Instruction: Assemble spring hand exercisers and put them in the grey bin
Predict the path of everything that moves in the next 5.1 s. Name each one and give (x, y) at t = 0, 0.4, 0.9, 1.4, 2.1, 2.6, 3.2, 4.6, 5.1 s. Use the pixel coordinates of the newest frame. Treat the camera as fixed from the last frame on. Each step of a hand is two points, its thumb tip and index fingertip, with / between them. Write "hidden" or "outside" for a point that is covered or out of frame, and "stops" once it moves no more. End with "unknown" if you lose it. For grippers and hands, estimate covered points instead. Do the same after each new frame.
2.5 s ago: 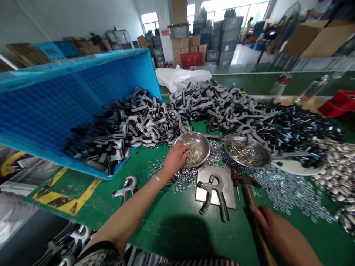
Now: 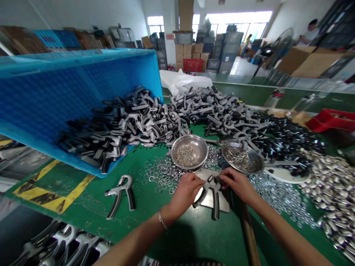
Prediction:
wooden-handled claw hammer: (246, 218) (246, 218) (246, 218) (246, 218) (258, 210) (251, 201) (260, 216) (249, 202) (260, 218)
grey and black hand exerciser: (211, 191) (210, 192) (210, 193) (213, 193) (214, 192) (215, 191) (213, 192) (211, 194) (183, 189)
left hand: (202, 185)/(206, 183) (198, 188)/(204, 187) (203, 185)/(205, 185) (210, 185)/(208, 186) (210, 191)/(210, 188) (207, 195)/(212, 186) (205, 195)/(212, 186) (205, 187)/(203, 184) (174, 187)/(172, 183)
right hand: (221, 174)/(221, 178) (215, 174)/(215, 177) (214, 176)/(213, 178) (231, 191)/(221, 180) (249, 208)/(241, 188) (240, 197)/(232, 178) (257, 220)/(246, 201) (244, 205)/(233, 186) unknown

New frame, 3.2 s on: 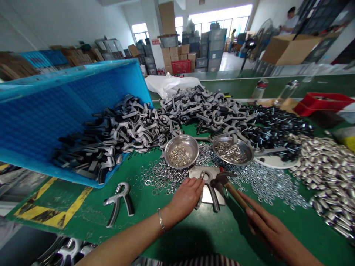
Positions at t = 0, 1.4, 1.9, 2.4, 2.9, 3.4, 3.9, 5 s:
wooden-handled claw hammer: (242, 203) (225, 190) (234, 196) (241, 201) (246, 205) stops
grey and black hand exerciser: (209, 188) (207, 190) (177, 190) (123, 197) stops
grey and black short exerciser handle: hidden hidden hidden hidden hidden hidden (122, 157) (213, 212)
silver metal spring: hidden hidden hidden hidden hidden hidden (279, 214) (230, 216)
left hand: (199, 192)/(205, 182) (199, 184)/(197, 182) (167, 188)/(166, 185) (134, 163)/(139, 157) (142, 154)/(146, 151) (138, 157)/(139, 155) (126, 154)/(127, 150) (229, 211)/(225, 206)
right hand: (246, 208)/(238, 192) (232, 195)/(222, 179) unknown

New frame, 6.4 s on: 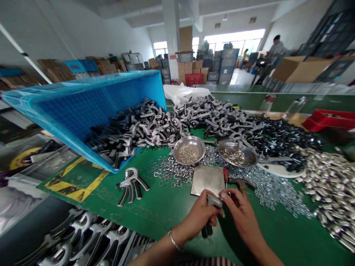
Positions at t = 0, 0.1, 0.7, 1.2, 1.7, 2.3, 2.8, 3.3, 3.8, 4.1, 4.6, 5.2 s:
grey and black short exerciser handle: (213, 202) (219, 216) (160, 192) (189, 177) (201, 185) (205, 176) (210, 180) (209, 174) (207, 178) (205, 179) (203, 187) (200, 186)
silver metal spring: (222, 197) (223, 199) (159, 183) (186, 170) (198, 176) (199, 167) (206, 169) (202, 162) (201, 166) (202, 171) (201, 175) (196, 175)
black-knobbed adjustment screw: hidden hidden hidden hidden hidden hidden hidden (224, 171) (214, 178) (212, 178) (208, 187) (205, 187)
left hand: (221, 213)/(218, 197) (226, 230)/(226, 202) (165, 183)/(167, 189) (191, 169)/(194, 172) (203, 176)/(203, 176) (209, 167)/(208, 174) (215, 168)/(214, 177) (207, 162)/(211, 169) (207, 166)/(209, 172) (207, 171)/(206, 174) (204, 178)/(202, 182) (200, 177)/(201, 180)
right hand: (222, 195)/(221, 196) (222, 195)/(220, 198) (189, 173)/(187, 177) (206, 176)/(200, 174) (209, 185)/(208, 186) (264, 162)/(259, 161) (261, 144)/(262, 143) (226, 174)/(226, 170) (216, 180)/(216, 180) (213, 178)/(212, 182) (208, 182)/(208, 203) (204, 188)/(206, 201)

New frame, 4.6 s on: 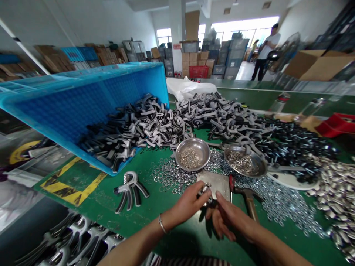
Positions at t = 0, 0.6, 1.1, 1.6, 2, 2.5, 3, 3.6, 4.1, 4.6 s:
wooden-handled claw hammer: (254, 214) (254, 214) (254, 214) (254, 214) (254, 214) (268, 221) (259, 223) (266, 222) (255, 210) (247, 207)
grey and black short exerciser handle: (208, 202) (205, 200) (211, 208) (214, 214) (218, 195) (215, 191) (215, 191) (213, 190) stops
silver metal spring: (206, 188) (200, 187) (208, 196) (213, 205) (221, 187) (221, 185) (221, 185) (220, 185) hidden hidden
black-knobbed adjustment screw: (214, 202) (210, 201) (215, 206) (219, 212) hidden hidden hidden hidden hidden hidden
left hand: (210, 192)/(207, 195) (206, 190)/(206, 194) (213, 200)/(214, 200) (213, 201)/(216, 203) (221, 192)/(220, 191) (250, 167)/(248, 161) (243, 162)/(241, 163) (213, 179)/(212, 182) (218, 182)/(213, 183) (216, 201)/(212, 170)
right hand: (215, 197)/(213, 220) (210, 204)/(211, 217) (215, 208)/(214, 220) (220, 207)/(217, 223) (228, 209)/(221, 223) (256, 227)/(250, 234) (255, 226)/(256, 213) (259, 225)/(258, 229) (252, 211)/(251, 219) (244, 206)/(242, 212)

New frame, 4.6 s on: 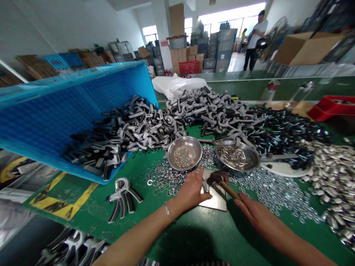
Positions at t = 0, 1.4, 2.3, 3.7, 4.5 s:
wooden-handled claw hammer: (240, 201) (259, 217) stops
grey and black short exerciser handle: (206, 188) (210, 193) (209, 222) (205, 195) (203, 199)
grey and black hooked exerciser handle: hidden (191, 186) (199, 208) (210, 189) (210, 189)
silver metal spring: hidden hidden (210, 203) (219, 180) (213, 182)
left hand: (210, 197)/(204, 167) (197, 170)/(199, 172) (200, 207)/(203, 198) (231, 154)/(230, 156) (201, 178)/(199, 177)
right hand: (237, 201)/(236, 206) (220, 178)/(216, 182) (206, 211)/(205, 214) (234, 157)/(232, 157) (219, 176)/(219, 179)

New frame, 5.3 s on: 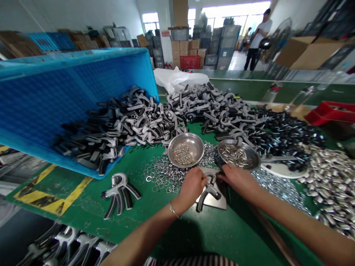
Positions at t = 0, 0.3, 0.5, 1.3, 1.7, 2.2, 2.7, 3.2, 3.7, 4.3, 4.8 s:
wooden-handled claw hammer: (263, 220) (250, 204) (255, 202) (276, 215) (265, 211) stops
grey and black hooked exerciser handle: (211, 188) (212, 190) (213, 190) (213, 193) (216, 192) (214, 194) stops
red-handled screwdriver: (231, 188) (231, 188) (231, 188) (231, 188) (229, 177) (227, 170) (221, 171) (206, 170) hidden hidden hidden
silver metal spring: (214, 180) (213, 180) (212, 180) (208, 178) (206, 177) (204, 177) (204, 177) (204, 177) (203, 177) (203, 177) hidden
left hand: (207, 178)/(206, 180) (210, 181)/(210, 182) (211, 183)/(211, 186) (206, 183)/(202, 167) (210, 196)/(205, 181) (206, 193)/(203, 182) (207, 193)/(203, 181) (207, 192)/(202, 180) (183, 157)/(183, 158) (187, 157)/(186, 158) (206, 182)/(203, 184)
right hand: (222, 176)/(225, 175) (241, 200)/(242, 203) (240, 196)/(238, 196) (259, 200)/(256, 202) (225, 179)/(229, 181) (223, 173)/(225, 175) (215, 173)/(217, 173) (206, 169)/(208, 173) (227, 174)/(225, 172) (185, 158)/(186, 154) (185, 150)/(186, 150)

